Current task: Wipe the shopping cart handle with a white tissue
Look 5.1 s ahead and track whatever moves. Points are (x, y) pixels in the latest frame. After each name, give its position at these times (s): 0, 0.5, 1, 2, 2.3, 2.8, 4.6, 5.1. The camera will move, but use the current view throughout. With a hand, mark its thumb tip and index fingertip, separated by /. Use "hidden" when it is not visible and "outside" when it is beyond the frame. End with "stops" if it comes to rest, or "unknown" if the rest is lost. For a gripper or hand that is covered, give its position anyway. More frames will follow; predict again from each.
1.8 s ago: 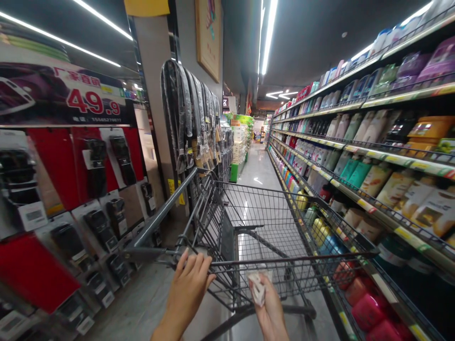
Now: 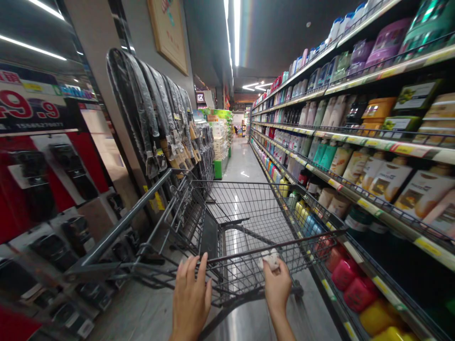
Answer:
white tissue: (271, 259) (273, 263) (267, 263) (264, 273) (267, 270) (250, 261) (296, 266) (230, 271)
left hand: (205, 277)/(207, 254) (215, 268)/(206, 255) (213, 269)/(207, 256) (214, 267)/(206, 257) (213, 266)/(206, 257) (213, 265)/(202, 255) (194, 271)/(193, 252) (215, 271)/(220, 253)
right hand: (265, 260)/(271, 257) (270, 266)/(272, 268) (261, 261)/(264, 264) (263, 275)/(262, 273) (264, 273)/(268, 269) (247, 261)/(249, 257) (291, 266)/(292, 266) (239, 282)/(231, 268)

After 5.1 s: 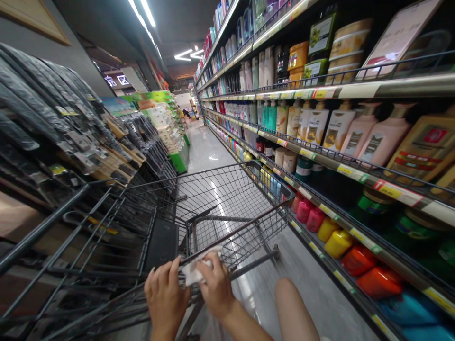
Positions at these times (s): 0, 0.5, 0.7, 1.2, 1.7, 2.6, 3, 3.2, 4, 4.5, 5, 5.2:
white tissue: (195, 270) (253, 234) (275, 222) (283, 211) (275, 214) (260, 229) (258, 235) (257, 234) (245, 237) (253, 239) (255, 239) (243, 246)
left hand: (181, 277)/(181, 258) (181, 271)/(178, 261) (180, 271)/(177, 261) (182, 269)/(176, 260) (180, 268)/(171, 260) (183, 265)/(162, 265) (183, 265)/(164, 265) (184, 265)/(165, 263) (189, 262)/(171, 264) (191, 262)/(175, 262) (193, 259)/(176, 259) (194, 259)/(176, 259)
right hand: (208, 274)/(195, 267) (259, 238)/(252, 232) (273, 222)/(272, 218) (281, 212)/(282, 209) (273, 214)/(272, 212) (257, 228)/(258, 225) (255, 234)/(256, 234) (254, 237)/(255, 236) (248, 231)/(250, 231) (250, 237)/(251, 236) (250, 238)/(253, 237) (244, 240)/(247, 238)

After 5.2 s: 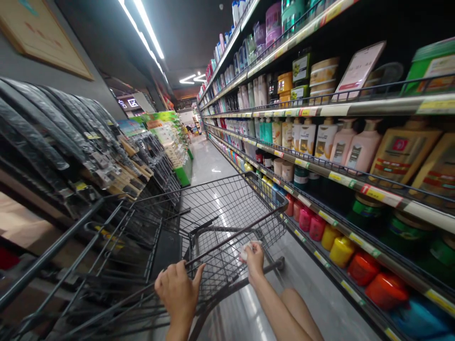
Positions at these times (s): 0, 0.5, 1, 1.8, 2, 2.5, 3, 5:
white tissue: (246, 252) (239, 251) (250, 257) (233, 255) (233, 258) (240, 263) (234, 269) (271, 246)
left hand: (200, 263)/(184, 263) (201, 263)/(185, 265) (201, 263)/(185, 265) (202, 261)/(189, 264) (202, 263)/(189, 263) (200, 264)/(191, 263) (201, 264)/(192, 264) (208, 277)/(198, 259)
right hand: (246, 245)/(249, 244) (239, 247)/(242, 246) (246, 258)/(249, 256) (234, 248)/(236, 250) (234, 254)/(235, 255) (239, 261)/(241, 261) (236, 262)/(239, 263) (273, 247)/(276, 240)

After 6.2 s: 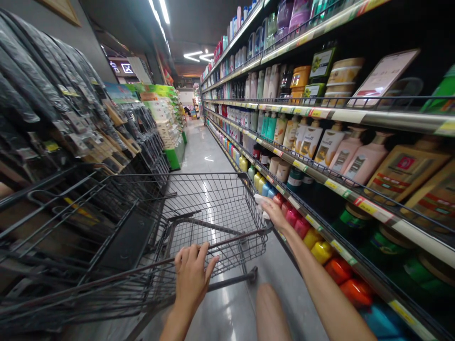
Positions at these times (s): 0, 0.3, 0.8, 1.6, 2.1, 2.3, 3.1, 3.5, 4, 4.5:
white tissue: (260, 202) (261, 223) (216, 246) (282, 227) (263, 233) (277, 216) (284, 216) (228, 241) (239, 230) (234, 222)
left hand: (214, 255)/(209, 244) (216, 253)/(209, 244) (212, 255)/(208, 246) (210, 255)/(203, 248) (210, 255)/(204, 248) (210, 255)/(204, 248) (212, 253)/(205, 247) (214, 251)/(207, 247) (162, 267)/(155, 255) (150, 276)/(148, 258)
right hand: (263, 202)/(258, 199) (268, 223)/(261, 215) (225, 252)/(210, 247) (287, 230)/(279, 223) (269, 232)/(262, 230) (277, 218)/(275, 217) (281, 216)/(279, 212) (237, 245)/(225, 237) (246, 232)/(237, 229) (239, 224)/(232, 221)

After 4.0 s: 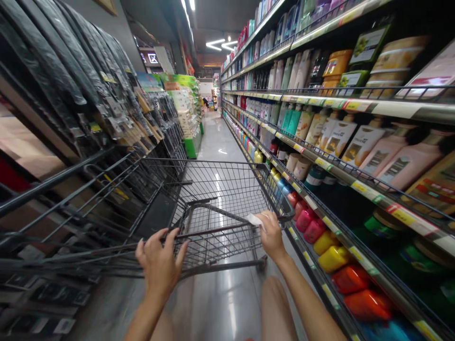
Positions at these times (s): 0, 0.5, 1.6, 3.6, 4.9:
white tissue: (255, 220) (251, 212) (259, 227) (236, 232) (133, 270)
dark gray wire shopping cart: (196, 215) (199, 216) (204, 216) (203, 210) (196, 216)
left hand: (183, 242)/(177, 231) (173, 248)/(171, 233) (190, 244)/(181, 240) (205, 233)/(198, 234) (138, 271)/(148, 267)
right hand: (262, 222)/(253, 219) (256, 214)/(248, 211) (263, 228)/(262, 222) (236, 227)/(239, 225) (151, 265)/(134, 260)

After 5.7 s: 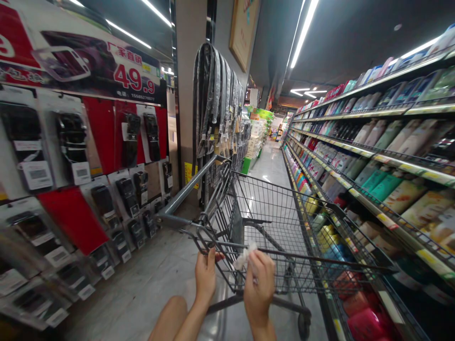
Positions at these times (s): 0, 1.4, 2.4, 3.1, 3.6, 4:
white tissue: (245, 257) (225, 252) (234, 264) (265, 283) (254, 265) (256, 264)
left hand: (214, 248)/(216, 253) (225, 254)/(223, 254) stops
right hand: (253, 263)/(249, 254) (231, 260)/(227, 252) (239, 264)/(237, 260) (266, 276)/(269, 281) (256, 264)/(256, 260) (254, 264)/(256, 263)

